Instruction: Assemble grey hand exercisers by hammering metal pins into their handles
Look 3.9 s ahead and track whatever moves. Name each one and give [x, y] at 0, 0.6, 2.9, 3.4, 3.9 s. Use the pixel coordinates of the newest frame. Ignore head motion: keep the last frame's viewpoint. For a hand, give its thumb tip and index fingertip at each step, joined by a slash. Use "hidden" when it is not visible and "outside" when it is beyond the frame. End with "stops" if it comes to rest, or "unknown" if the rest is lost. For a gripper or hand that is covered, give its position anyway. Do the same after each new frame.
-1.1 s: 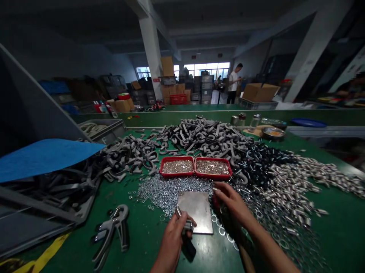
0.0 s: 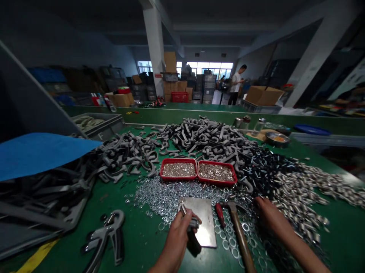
grey exerciser handle with spring: [191, 225] [190, 223] hidden hidden [197, 243]
adjusting screw with black knob: hidden [208, 223] hidden hidden [205, 248]
right hand: [255, 207]/[252, 205] [213, 229]/[210, 222] unknown

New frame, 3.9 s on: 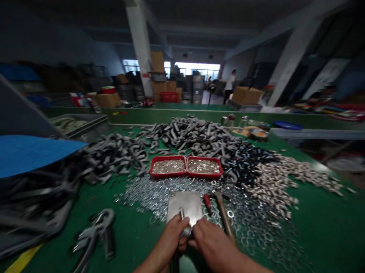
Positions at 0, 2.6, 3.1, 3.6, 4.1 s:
wooden-handled hammer: [225, 219] hidden [222, 217] [216, 208] [205, 207]
grey exerciser handle with spring: [184, 230] [180, 210] [181, 213] [181, 211] [181, 210]
adjusting screw with black knob: [191, 234] [185, 221] [183, 222] hidden hidden
left hand: [189, 215]/[187, 223] [167, 206]/[168, 210] [179, 202]/[179, 207] [186, 217]/[182, 197] [183, 225]/[177, 193]

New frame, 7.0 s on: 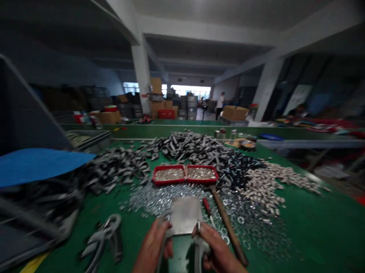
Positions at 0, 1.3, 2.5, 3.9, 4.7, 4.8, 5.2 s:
wooden-handled hammer: [227, 224] [227, 224] [227, 224] [227, 224] [205, 194] [202, 195] [191, 205]
grey exerciser handle with spring: [198, 246] [191, 265] [185, 223] [185, 223] [185, 224] [185, 224] [181, 225]
grey hooked exerciser handle: [163, 241] [178, 268] [174, 219] hidden hidden hidden hidden
left hand: [164, 222]/[163, 222] outside/[186, 258] [195, 174]/[194, 173] [180, 197]/[181, 198] [183, 207]/[183, 209] [184, 207]/[183, 210] [182, 223]/[175, 200]
right hand: [199, 227]/[191, 230] [186, 269]/[180, 265] [194, 173]/[194, 173] [190, 202]/[189, 203] [208, 200]/[206, 198] [205, 201]/[203, 200] [198, 211]/[195, 212]

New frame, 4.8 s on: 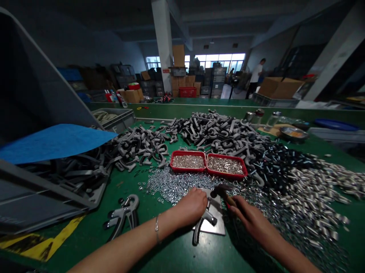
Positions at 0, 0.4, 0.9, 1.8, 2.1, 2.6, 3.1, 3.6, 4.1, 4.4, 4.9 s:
wooden-handled hammer: [233, 203] [217, 211] [219, 212] [242, 208] [252, 206] stops
red-handled screwdriver: [228, 206] [228, 206] [228, 206] [236, 187] [216, 194] [215, 196] [219, 182] [218, 194] [220, 177] [224, 191] hidden
grey exerciser handle with spring: [204, 218] [199, 217] [201, 218] [195, 214] stops
adjusting screw with black knob: [214, 221] hidden hidden hidden hidden hidden hidden hidden hidden hidden [187, 209]
left hand: [205, 203]/[204, 205] [202, 219]/[195, 192] [202, 218]/[195, 190] [196, 221]/[197, 207] [197, 221]/[196, 207] [197, 221]/[196, 206] [197, 221]/[196, 207] [198, 221]/[196, 207] [198, 219]/[196, 207] [199, 223]/[196, 207] [187, 158]/[185, 156]
right hand: [233, 206]/[229, 201] [223, 216]/[218, 214] [219, 220]/[217, 221] [226, 187]/[229, 187] [208, 193]/[210, 194] [207, 196]/[210, 197] [214, 178]/[213, 185] [211, 194]/[213, 195] [218, 178]/[212, 180] [218, 193]/[219, 195] [203, 163]/[203, 166]

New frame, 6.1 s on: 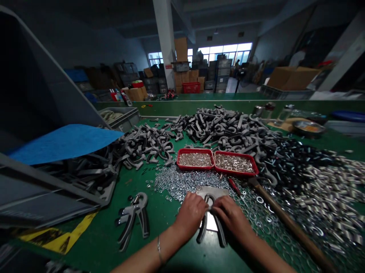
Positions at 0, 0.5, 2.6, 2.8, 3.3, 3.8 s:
wooden-handled hammer: [287, 220] [287, 220] hidden [238, 216] [244, 217] [244, 219]
grey exerciser handle with spring: [204, 222] [204, 222] [203, 214] stops
left hand: [208, 207]/[207, 208] [208, 208]/[208, 209] [198, 187]/[202, 187] [206, 194]/[209, 192] [205, 192]/[205, 192] [209, 192]/[208, 197]

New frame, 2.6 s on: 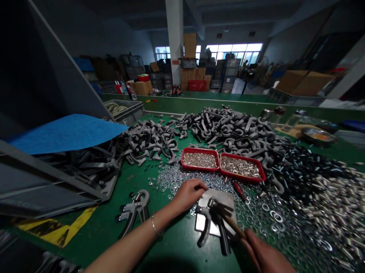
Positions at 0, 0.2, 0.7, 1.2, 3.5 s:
grey exerciser handle with spring: [206, 218] [207, 217] [205, 217] [205, 217] [145, 205]
grey hooked exerciser handle: [222, 228] [222, 226] [221, 226] [220, 228] [138, 217]
left hand: [203, 189]/[207, 189] [211, 197]/[213, 196] [209, 195]/[209, 195] [213, 195]/[211, 200] [152, 171]/[159, 170]

